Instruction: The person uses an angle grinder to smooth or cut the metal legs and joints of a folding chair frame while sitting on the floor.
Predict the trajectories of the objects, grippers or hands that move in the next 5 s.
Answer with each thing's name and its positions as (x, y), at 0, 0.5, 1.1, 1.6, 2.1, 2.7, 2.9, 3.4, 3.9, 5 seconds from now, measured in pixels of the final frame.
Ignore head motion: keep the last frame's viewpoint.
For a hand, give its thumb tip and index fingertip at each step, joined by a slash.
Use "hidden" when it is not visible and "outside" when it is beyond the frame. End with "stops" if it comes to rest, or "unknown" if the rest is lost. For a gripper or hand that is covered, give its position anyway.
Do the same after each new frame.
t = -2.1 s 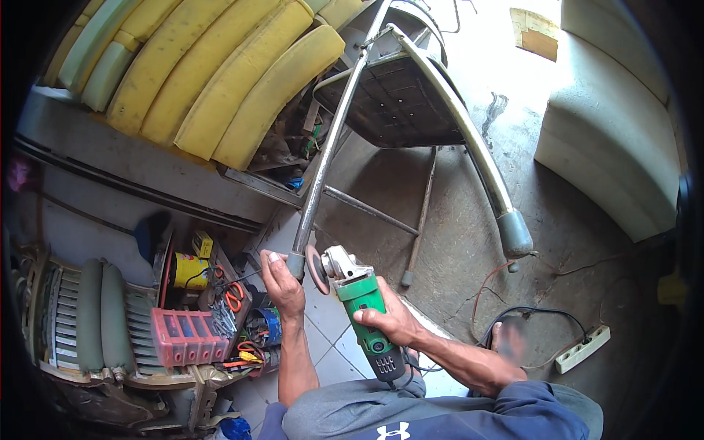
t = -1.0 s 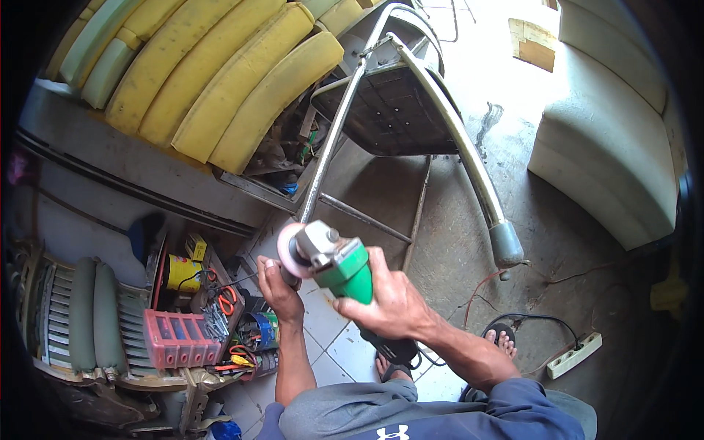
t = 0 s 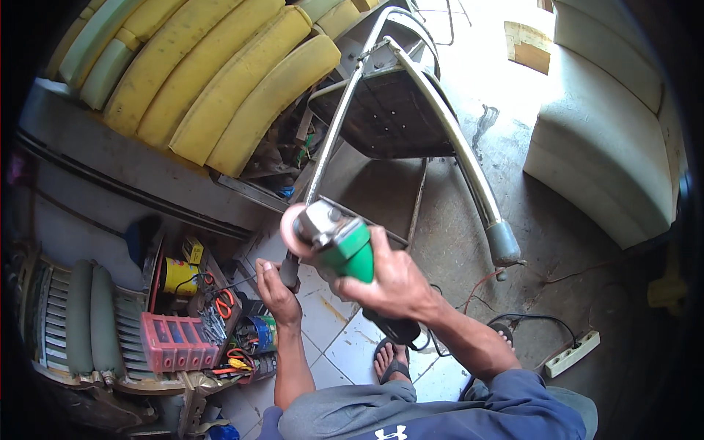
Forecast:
green angle grinder: (354, 262) (446, 273) (421, 294) (420, 296) (423, 286) (413, 274) (423, 280) (434, 288) (443, 272) (437, 215)
metal chair frame with black seat: (386, 121) (385, 134) (371, 139) (371, 143) (348, 169) (336, 176) (343, 169) (355, 164) (358, 150) (363, 143)
left hand: (264, 263)/(279, 271) (278, 270)/(288, 273) (280, 274)/(289, 276) (279, 274)/(289, 273) (287, 271)/(294, 271) (294, 269)/(297, 269) (293, 270)/(297, 270) (287, 270)/(294, 270) (285, 271)/(292, 273) (287, 278)/(293, 279)
right hand: (349, 275)/(370, 236) (437, 273)/(450, 264) (414, 301)/(436, 282) (413, 305)/(434, 284) (431, 297)/(425, 265) (423, 286)/(410, 255) (431, 294)/(423, 262) (441, 302)/(433, 270) (436, 281)/(456, 249) (442, 233)/(438, 199)

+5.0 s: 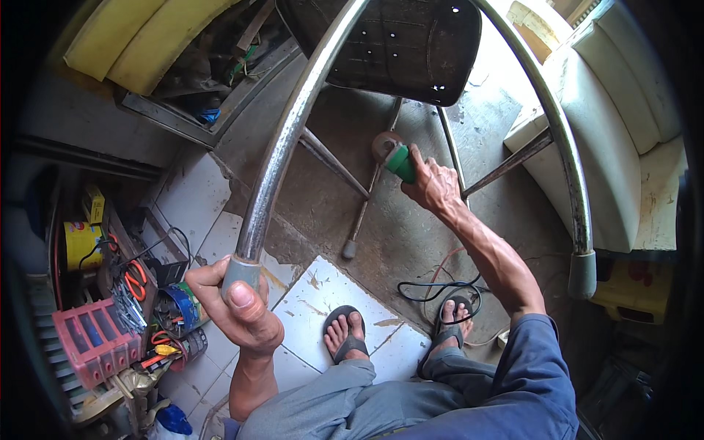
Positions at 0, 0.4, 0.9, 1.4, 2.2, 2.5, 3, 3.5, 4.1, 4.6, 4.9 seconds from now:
green angle grinder: (404, 167) (398, 160) (380, 174) (387, 178) (403, 218) (404, 202) (411, 195) (406, 179) (408, 135) (393, 139) (398, 137)
metal chair frame with black seat: (383, 55) (376, 55) (363, 48) (376, 53) (394, 54) (385, 48) (381, 42) (380, 38) (380, 37) (377, 36) (374, 33)
left hand: (230, 288)/(231, 274) (232, 282)/(232, 267) (236, 284)/(231, 271) (229, 282)/(229, 269) (224, 281)/(228, 268) (225, 289)/(226, 272) (220, 308)/(218, 281) (218, 315)/(212, 282) (227, 308)/(222, 292) (230, 308)/(221, 291) (230, 301)/(223, 286)
right hand: (406, 189)/(408, 149) (405, 180)/(404, 143) (396, 188)/(385, 154) (401, 196)/(390, 156) (396, 235)/(416, 196) (398, 218)/(419, 180) (402, 200)/(422, 178) (397, 177)/(421, 174) (393, 134)/(422, 130) (385, 148)/(409, 125) (389, 145)/(416, 128)

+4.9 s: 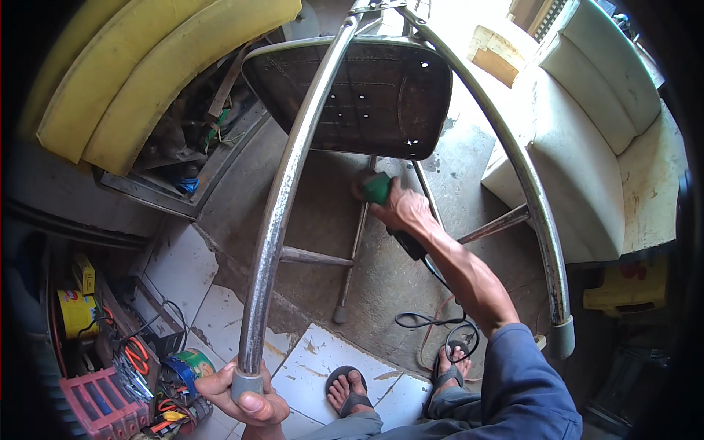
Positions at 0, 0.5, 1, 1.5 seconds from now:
green angle grinder: (384, 197) (390, 228) (383, 234) (375, 241)
right hand: (375, 208)/(401, 185) (378, 231)/(405, 216) (385, 251)/(396, 219) (383, 254)/(388, 221)

